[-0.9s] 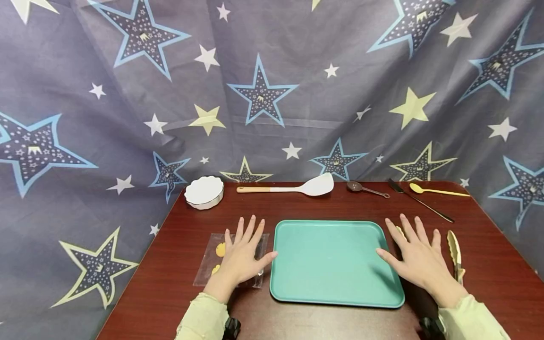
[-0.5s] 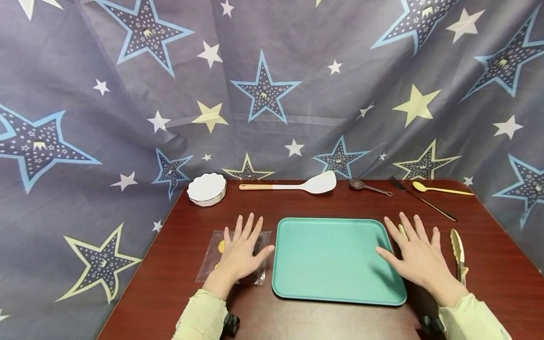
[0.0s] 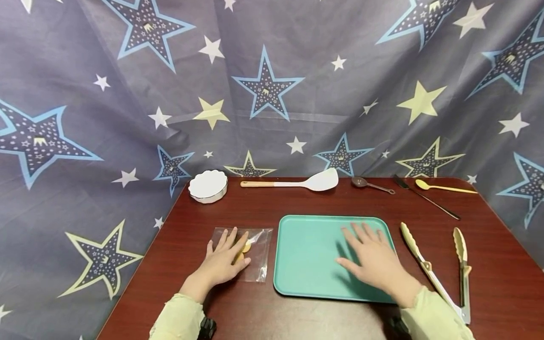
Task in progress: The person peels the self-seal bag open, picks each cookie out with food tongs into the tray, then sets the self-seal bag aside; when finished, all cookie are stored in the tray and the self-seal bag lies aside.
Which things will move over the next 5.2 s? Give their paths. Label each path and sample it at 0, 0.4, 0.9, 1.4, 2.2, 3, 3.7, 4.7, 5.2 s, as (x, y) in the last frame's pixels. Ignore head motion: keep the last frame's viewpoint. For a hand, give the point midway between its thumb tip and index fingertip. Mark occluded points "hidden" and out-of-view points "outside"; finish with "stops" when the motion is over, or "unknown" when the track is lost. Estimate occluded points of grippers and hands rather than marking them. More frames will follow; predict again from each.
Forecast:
right hand: (333, 243) (280, 262) (254, 275) (257, 274) (263, 271) (259, 265) (272, 268) (274, 255) (267, 246)

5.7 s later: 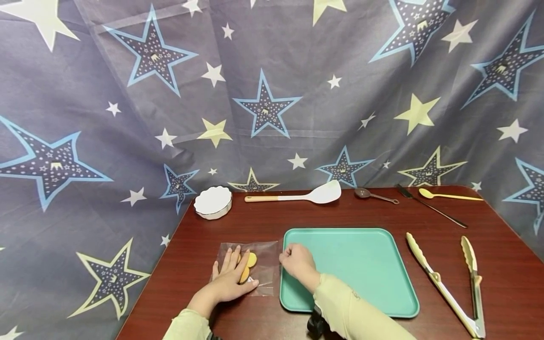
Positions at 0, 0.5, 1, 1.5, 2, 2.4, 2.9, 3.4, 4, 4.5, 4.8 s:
left hand: (249, 264) (245, 260) (243, 264) (239, 268) (236, 265) (234, 264) stops
right hand: (279, 257) (275, 264) (276, 263) (276, 263) (277, 263) (274, 266) (288, 260) (363, 253) (434, 265) (446, 274) (451, 285)

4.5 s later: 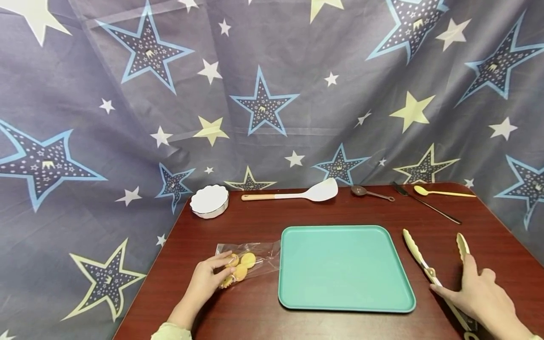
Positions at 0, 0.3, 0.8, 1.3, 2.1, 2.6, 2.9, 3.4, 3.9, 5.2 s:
yellow-tipped food tongs: (451, 280) (451, 281) (453, 271) (423, 240) (341, 254) (311, 259) (294, 260) (288, 260) (288, 260) (346, 248)
round pale yellow cookie: (248, 260) (248, 260) (248, 260) (249, 260) (249, 260) (249, 260) (249, 260) (249, 260) (250, 261) (305, 242)
right hand: (442, 268) (447, 279) (449, 275) (417, 246) (333, 254) (304, 260) (289, 260) (283, 262) (283, 261) (339, 248)

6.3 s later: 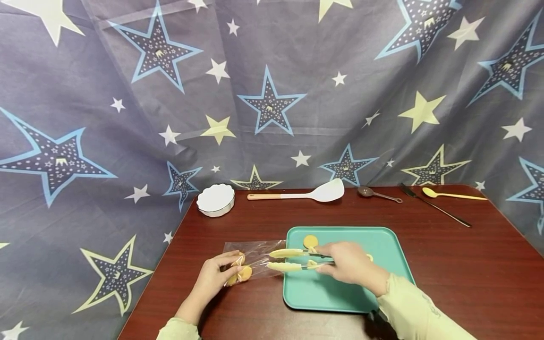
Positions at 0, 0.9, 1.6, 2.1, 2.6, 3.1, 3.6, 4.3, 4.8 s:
yellow-tipped food tongs: (316, 258) (285, 264) (288, 265) (285, 265) (287, 266) (316, 258) (371, 247) (382, 247) (342, 256)
round golden cookie: (245, 273) (243, 274) (244, 275) (243, 276) (245, 275) (269, 262) (322, 240) (334, 241) (334, 241)
right hand: (309, 258) (280, 264) (282, 266) (280, 264) (282, 264) (310, 257) (363, 247) (373, 247) (334, 256)

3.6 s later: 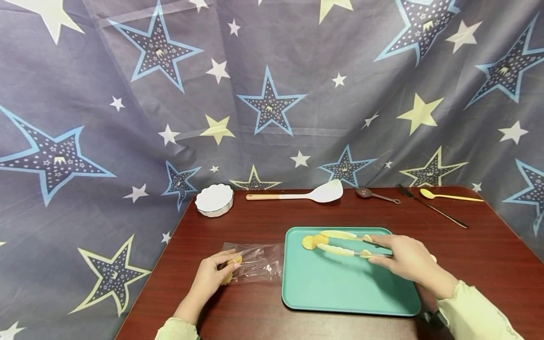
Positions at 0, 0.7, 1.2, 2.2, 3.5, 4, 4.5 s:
yellow-tipped food tongs: (370, 247) (381, 248) (340, 257) (296, 259) (276, 263) (284, 263) (283, 263)
round golden cookie: (320, 241) (333, 241) stops
right hand: (361, 247) (372, 248) (333, 257) (289, 258) (270, 263) (277, 263) (277, 264)

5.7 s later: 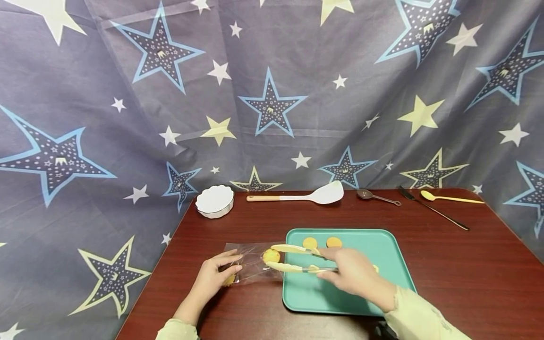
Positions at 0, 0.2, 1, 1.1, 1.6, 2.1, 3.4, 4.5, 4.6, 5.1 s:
yellow-tipped food tongs: (319, 262) (345, 258) (410, 259) (410, 260) (385, 260) (335, 258) (278, 265) (276, 269) (277, 269) (286, 265)
scalloped golden cookie: (271, 257) (295, 250) (361, 244) stops
right hand: (311, 261) (336, 258) (402, 259) (403, 260) (375, 260) (326, 260) (273, 265) (268, 270) (270, 270) (279, 264)

